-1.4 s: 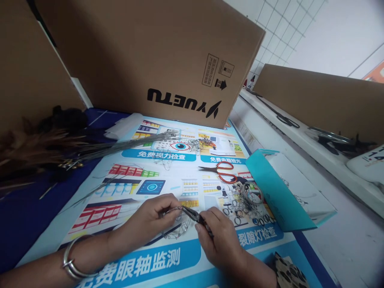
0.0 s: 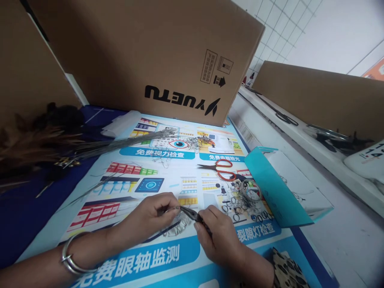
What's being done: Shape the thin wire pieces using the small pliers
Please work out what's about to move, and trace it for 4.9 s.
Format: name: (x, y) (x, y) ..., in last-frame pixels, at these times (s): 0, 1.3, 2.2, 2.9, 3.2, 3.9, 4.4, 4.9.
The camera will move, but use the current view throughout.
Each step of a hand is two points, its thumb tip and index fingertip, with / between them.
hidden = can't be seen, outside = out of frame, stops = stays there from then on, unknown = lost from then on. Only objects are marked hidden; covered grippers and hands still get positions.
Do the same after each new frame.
looped thin silver wire piece: (175, 222) (174, 216) (173, 218) (173, 221) (172, 221) (176, 220) (175, 219) (164, 199)
left hand: (178, 209)/(177, 216) (179, 202)/(176, 208) (180, 203)/(176, 210) (180, 205)/(178, 213) (180, 206)/(178, 212) (182, 205)/(180, 209) (180, 206)/(179, 210) (168, 182)/(167, 188)
right hand: (199, 225)/(198, 223) (204, 219)/(202, 216) (202, 221)/(200, 218) (202, 221)/(203, 225) (201, 223)/(201, 226) (202, 219)/(205, 226) (203, 217)/(207, 228) (202, 221)/(200, 216)

